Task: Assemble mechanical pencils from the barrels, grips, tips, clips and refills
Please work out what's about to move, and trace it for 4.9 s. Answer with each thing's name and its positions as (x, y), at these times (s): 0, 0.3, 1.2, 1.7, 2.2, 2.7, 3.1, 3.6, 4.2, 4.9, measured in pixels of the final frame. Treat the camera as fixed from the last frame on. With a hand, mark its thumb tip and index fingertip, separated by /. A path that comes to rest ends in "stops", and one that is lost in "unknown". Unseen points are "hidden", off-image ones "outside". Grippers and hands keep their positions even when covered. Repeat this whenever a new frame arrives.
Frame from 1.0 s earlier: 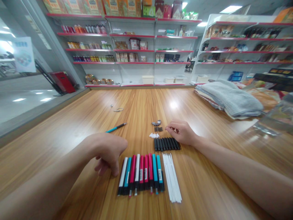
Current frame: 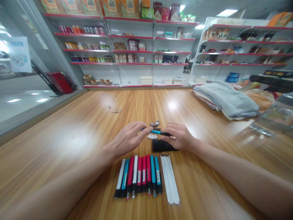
black pen grip: (166, 134) (165, 130) (164, 130) (162, 129) (161, 131) (157, 134) (156, 133) (153, 134) (153, 132) (154, 132)
left hand: (146, 134)/(152, 130) (142, 131)/(144, 127) (143, 133)/(139, 139) (142, 129)/(143, 129) (145, 130)/(142, 139) (148, 136)/(147, 138) (146, 134)/(145, 140) (145, 136)/(145, 141) (148, 133)/(146, 135) (152, 136)/(150, 134)
right hand: (162, 139)/(162, 135) (165, 132)/(168, 135) (164, 131)/(165, 133) (164, 131)/(167, 133) (163, 132)/(165, 134) (160, 134)/(165, 139) (159, 132)/(164, 136) (157, 133)/(164, 139) (156, 134)/(159, 134) (158, 132)/(164, 137)

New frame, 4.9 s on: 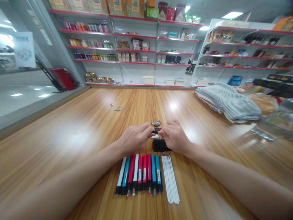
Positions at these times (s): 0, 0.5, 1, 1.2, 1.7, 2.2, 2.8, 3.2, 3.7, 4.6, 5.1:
black pen grip: (155, 131) (156, 132) (156, 130) (155, 130) (156, 130) (156, 130) (147, 124) (145, 124) stops
silver pen tip: hidden hidden hidden hidden hidden hidden (169, 117) (163, 114) (157, 117) (158, 118) (157, 120)
left hand: (153, 135)/(151, 133) (153, 134)/(151, 135) (153, 134)/(152, 134) (153, 134)/(153, 132) (152, 134)/(154, 131) (152, 134)/(154, 130) (142, 126)/(143, 127) (141, 126)/(141, 127) (140, 126)/(140, 128) stops
right hand: (160, 132)/(165, 137) (159, 131)/(165, 138) (160, 131)/(165, 136) (161, 131)/(164, 136) (161, 131)/(160, 132) (163, 131)/(158, 128) (170, 115)/(169, 117) (164, 113)/(162, 114) (160, 117)/(156, 115) (161, 119)/(157, 117) (159, 119)/(156, 119)

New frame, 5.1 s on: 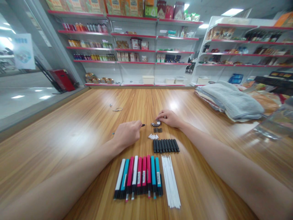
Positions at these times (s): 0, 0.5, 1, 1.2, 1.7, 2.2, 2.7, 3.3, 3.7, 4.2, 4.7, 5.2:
black pen grip: (143, 125) (143, 125) (143, 123) (151, 125) (154, 131) (157, 130) (158, 130) (159, 130) (160, 129) (163, 125) (185, 143) (180, 145)
white pen refill: hidden hidden hidden hidden hidden hidden hidden (152, 131) (151, 132) (147, 131) stops
left hand: (140, 127)/(138, 129) (140, 127)/(139, 129) (141, 125)/(141, 128) (144, 128)/(151, 123) (152, 136)/(152, 134) (152, 135)/(151, 133) (152, 135)/(153, 133) (151, 132)/(145, 134) (152, 134)/(141, 139) (152, 133)/(138, 137) stops
right hand: (159, 119)/(156, 119) (159, 119)/(156, 119) (165, 116)/(161, 109) (176, 113)/(170, 113) (159, 133)/(161, 135) (160, 135)/(158, 129) (160, 133)/(157, 125) (164, 129)/(158, 127) (165, 128)/(160, 129) (167, 124)/(163, 125) (183, 141)/(182, 138) (182, 142)/(178, 139)

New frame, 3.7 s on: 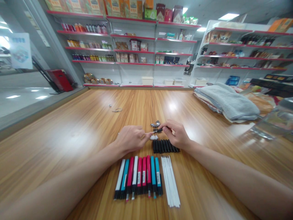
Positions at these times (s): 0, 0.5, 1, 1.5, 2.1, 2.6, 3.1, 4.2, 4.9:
black pen grip: (160, 130) (163, 126) (184, 143) (180, 145) stops
white pen refill: (150, 133) (146, 131) (145, 131) (145, 131) (145, 132) (150, 133) (149, 127) (149, 127) (159, 124)
left hand: (152, 135)/(140, 140) (151, 134)/(137, 138) (150, 133)/(135, 138) (149, 133)/(135, 138) (149, 133)/(135, 138) (153, 135)/(139, 139) (145, 130)/(140, 135) (146, 130)/(140, 134) (140, 123)/(138, 131)
right hand: (164, 129)/(159, 129) (166, 125)/(162, 126) (182, 141)/(181, 139) (181, 143)/(178, 140) (179, 141)/(178, 137) (159, 130)/(158, 133) (165, 130)/(164, 130) (164, 129)/(163, 128) (169, 123)/(171, 125)

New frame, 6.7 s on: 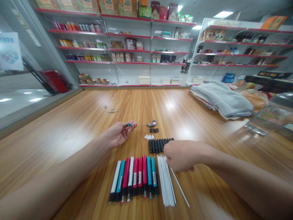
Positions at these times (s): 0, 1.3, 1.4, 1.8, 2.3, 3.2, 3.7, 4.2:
teal pen barrel: (129, 125) (158, 130) (158, 131) (158, 131) (159, 131) (185, 165) (186, 176) (183, 181)
left hand: (132, 124)/(133, 121) (142, 132)/(144, 134) (141, 131)/(144, 132) (141, 135)/(146, 135) (141, 134)/(145, 136) (140, 132)/(143, 134) (143, 135)/(143, 136) (143, 135)/(144, 137)
right hand: (179, 167)/(185, 173) (161, 123)/(161, 125) (161, 123)/(161, 126) (161, 123)/(161, 126) (162, 123)/(162, 126) (181, 156)/(180, 156) (185, 169)/(186, 166) (182, 175)/(183, 173)

